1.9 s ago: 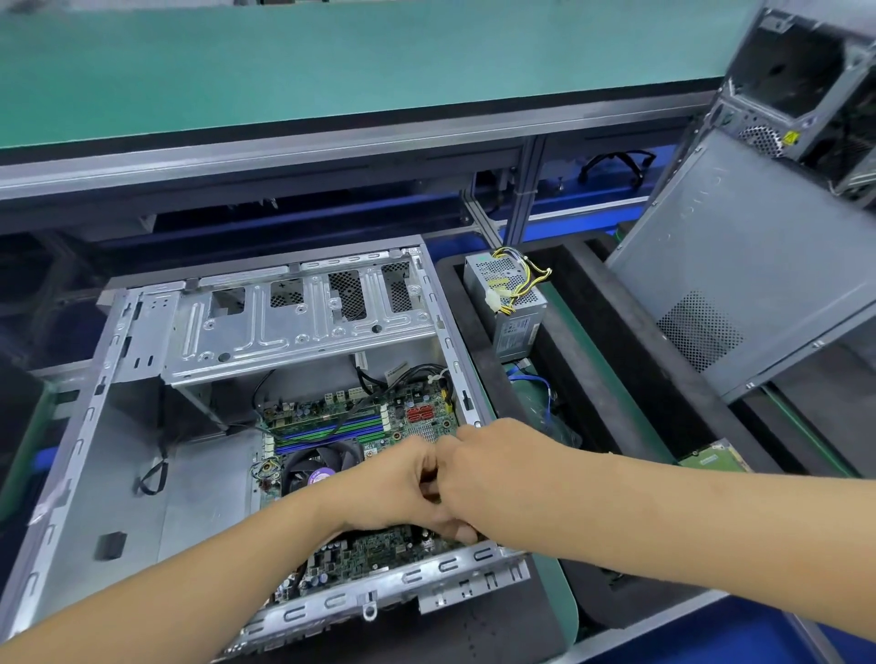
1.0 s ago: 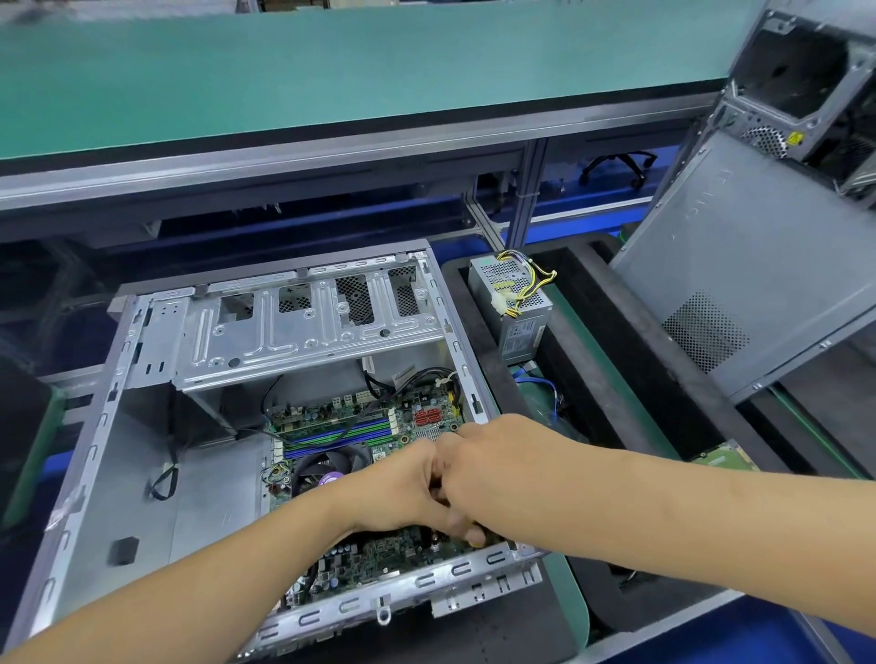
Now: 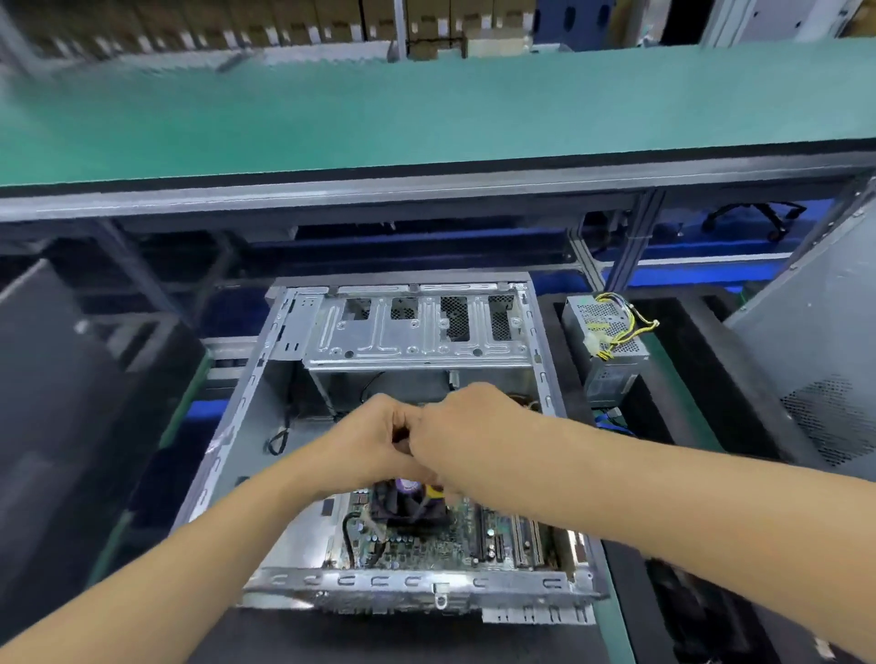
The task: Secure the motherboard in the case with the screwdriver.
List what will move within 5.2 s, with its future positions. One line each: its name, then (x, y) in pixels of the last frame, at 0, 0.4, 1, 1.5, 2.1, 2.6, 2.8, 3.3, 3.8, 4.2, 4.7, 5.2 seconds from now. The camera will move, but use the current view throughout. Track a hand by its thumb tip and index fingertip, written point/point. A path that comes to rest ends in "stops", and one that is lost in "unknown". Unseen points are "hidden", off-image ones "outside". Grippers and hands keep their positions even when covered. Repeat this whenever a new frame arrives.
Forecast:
yellow and black screwdriver: (434, 490) (395, 404) (379, 410) (375, 404) (382, 395) (381, 397) (380, 396) (383, 398) (387, 391) (387, 390) (361, 407) (312, 468)
small dark screw: hidden hidden (313, 407) (314, 400) (316, 390) (314, 392) (314, 391) (315, 385) (317, 364) (314, 363) (294, 418) hidden
left hand: (443, 485)/(432, 476) (300, 431)/(322, 418) (315, 402)/(314, 429) (320, 406)/(325, 404) (315, 395)/(325, 382) (318, 393)/(325, 382) (317, 394)/(326, 382) (316, 392)/(325, 376) (311, 383)/(325, 356) (314, 384)/(323, 351) (280, 372)/(294, 369) (311, 356)/(327, 358)
right hand: (443, 450)/(452, 449) (403, 400)/(422, 398) (381, 413)/(377, 421) (383, 411)/(376, 414) (389, 404)/(385, 406) (387, 404)/(380, 404) (388, 405)/(382, 406) (393, 402)/(384, 412) (399, 383)/(388, 413) (396, 381)/(386, 411) (365, 407)/(382, 404) (286, 473)/(309, 477)

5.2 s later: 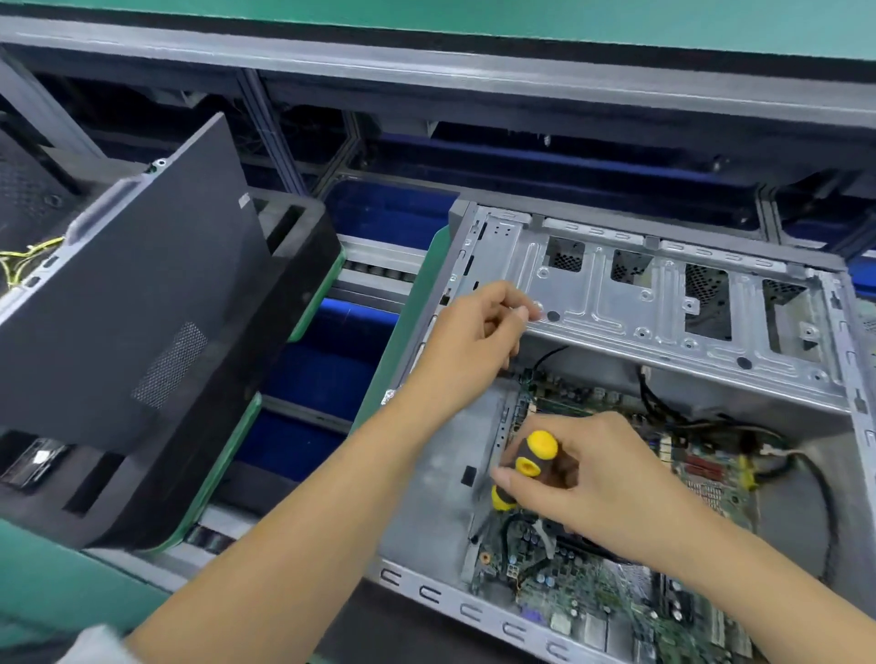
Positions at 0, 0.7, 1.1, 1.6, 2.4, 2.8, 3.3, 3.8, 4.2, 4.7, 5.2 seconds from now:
yellow and black screwdriver: (520, 475) (504, 500) (501, 500) (498, 501) (500, 504) (499, 504) (503, 499) (507, 496) (564, 434) (613, 376) (617, 376)
small dark screw: hidden hidden hidden hidden hidden hidden hidden hidden (498, 481) (515, 412) (516, 413)
left hand: (516, 312)/(534, 317) (524, 314)/(536, 318) (524, 313)/(536, 316) (521, 316)/(533, 318) (521, 315)/(534, 316) (521, 315)/(534, 316) (519, 316)/(532, 316) (520, 314)/(533, 316) (480, 369)/(517, 374) (533, 420)/(509, 424) (518, 412)/(510, 428)
right hand: (490, 474)/(511, 481) (476, 496)/(511, 500) (472, 497)/(509, 500) (469, 501)/(509, 502) (469, 504)/(509, 505) (467, 506)/(503, 506) (475, 497)/(508, 499) (478, 497)/(509, 497) (567, 397)/(583, 418) (648, 331)/(649, 364) (649, 332)/(647, 368)

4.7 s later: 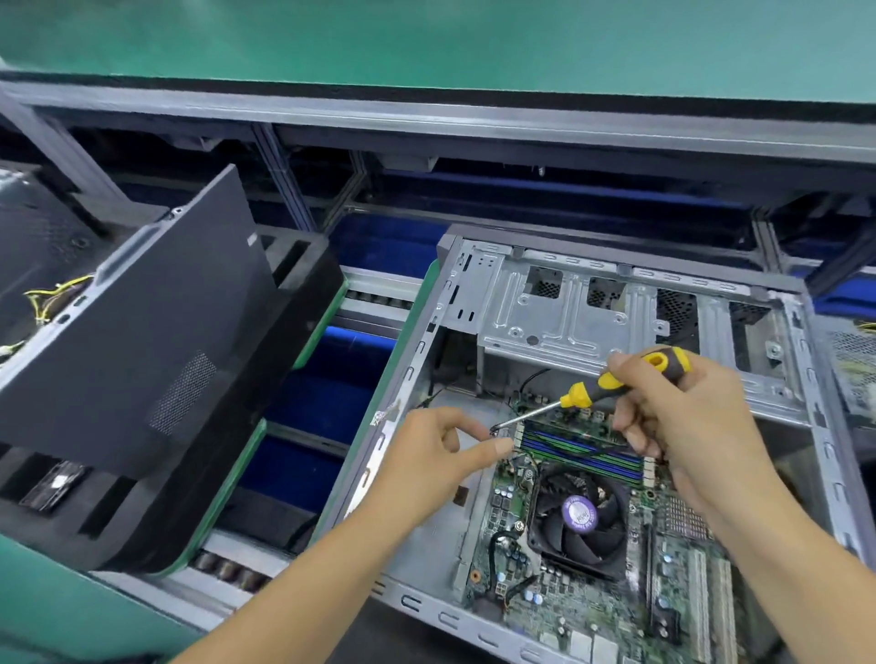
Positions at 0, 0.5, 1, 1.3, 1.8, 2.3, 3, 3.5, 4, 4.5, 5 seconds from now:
yellow and black screwdriver: (582, 394) (585, 395) (577, 399) (575, 401) (592, 387) (586, 396) (586, 395) (587, 395) (587, 393) (583, 397) (584, 416)
small dark screw: (494, 430) (496, 431) (491, 435) (491, 440) (503, 413) (495, 432) (493, 430) (493, 429) (493, 429) (491, 428) (497, 451)
left hand: (512, 437)/(491, 442) (499, 431)/(492, 446) (498, 433)/(495, 433) (498, 428)/(500, 425) (494, 436)/(493, 445) (500, 433)/(499, 435) (496, 433)/(502, 431) (499, 429)/(504, 428) (497, 431)/(501, 429) (493, 426)/(500, 426) (479, 448)/(474, 394)
right hand: (612, 353)/(613, 383) (612, 354)/(612, 387) (602, 356)/(605, 387) (598, 355)/(601, 389) (627, 340)/(627, 384) (617, 348)/(626, 392) (614, 350)/(625, 389) (614, 351)/(625, 388) (614, 351)/(624, 389) (605, 354)/(617, 390) (612, 370)/(627, 410)

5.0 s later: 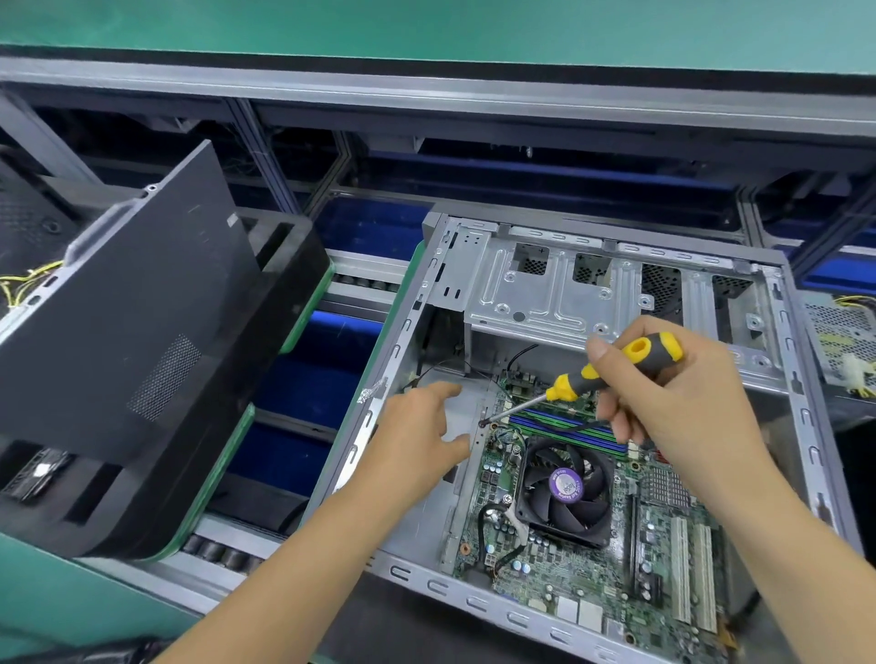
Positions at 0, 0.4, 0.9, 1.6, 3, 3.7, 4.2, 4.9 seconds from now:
yellow and black screwdriver: (569, 386) (512, 496) (500, 502) (499, 503) (496, 505) (586, 399) (550, 448) (565, 439)
small dark screw: (483, 423) (460, 539) (454, 546) (454, 546) (450, 550) (486, 433) (456, 451) (467, 439)
left hand: (467, 424)/(462, 371) (453, 388)/(463, 376) (462, 381)/(465, 377) (463, 384)/(466, 381) (458, 398)/(469, 406) (503, 443)/(499, 426) (453, 440)/(455, 441) (481, 442)/(470, 447)
right hand: (597, 339)/(612, 379) (496, 477)/(521, 488) (484, 484)/(510, 492) (483, 483)/(513, 489) (480, 484)/(505, 493) (611, 359)/(604, 395) (536, 461)/(541, 451) (557, 455)/(552, 444)

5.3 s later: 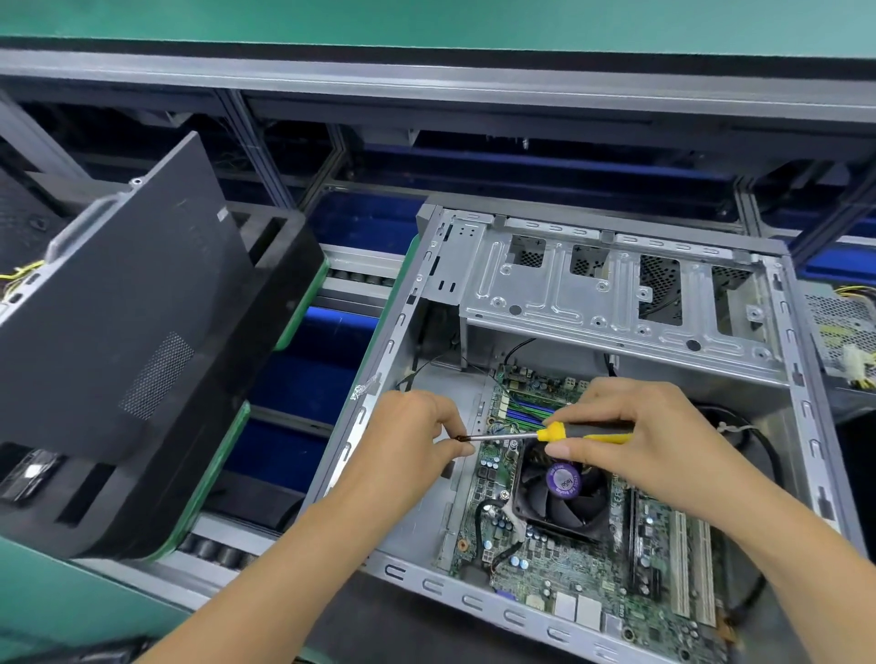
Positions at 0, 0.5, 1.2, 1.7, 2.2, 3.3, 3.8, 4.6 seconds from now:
yellow and black screwdriver: (558, 433) (562, 444) (497, 512) (488, 520) (497, 483) (483, 518) stops
small dark screw: (461, 438) (467, 441) (443, 524) (439, 536) (430, 505) (439, 540) stops
left hand: (478, 437)/(466, 441) (477, 459)/(475, 393) (447, 383)/(464, 359) (451, 376)/(463, 355) (452, 368)/(463, 355) stops
right hand: (552, 453)/(540, 430) (555, 446)/(556, 458) (484, 512)/(501, 503) (479, 526)/(502, 520) (497, 463)/(525, 481) (467, 520)/(497, 520) stops

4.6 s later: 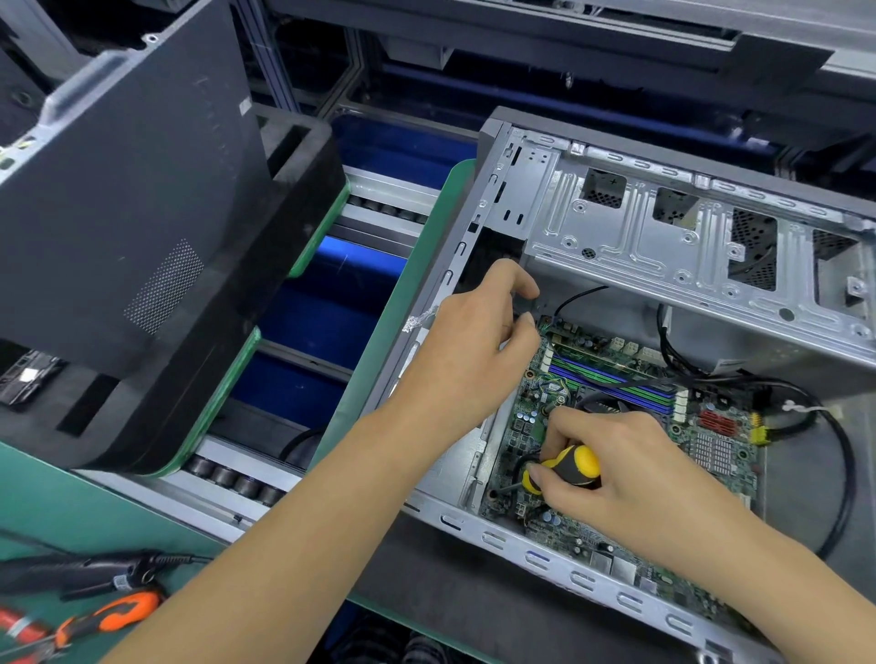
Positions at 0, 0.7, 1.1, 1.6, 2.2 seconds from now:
left hand: (526, 311)/(536, 294) (528, 309)/(537, 293) (527, 308)/(536, 292) (529, 307)/(536, 292) (512, 480)/(529, 455)
right hand: (523, 473)/(553, 473) (523, 474)/(554, 475) (523, 475)/(553, 475) (518, 476)/(549, 474) (506, 467)/(539, 439)

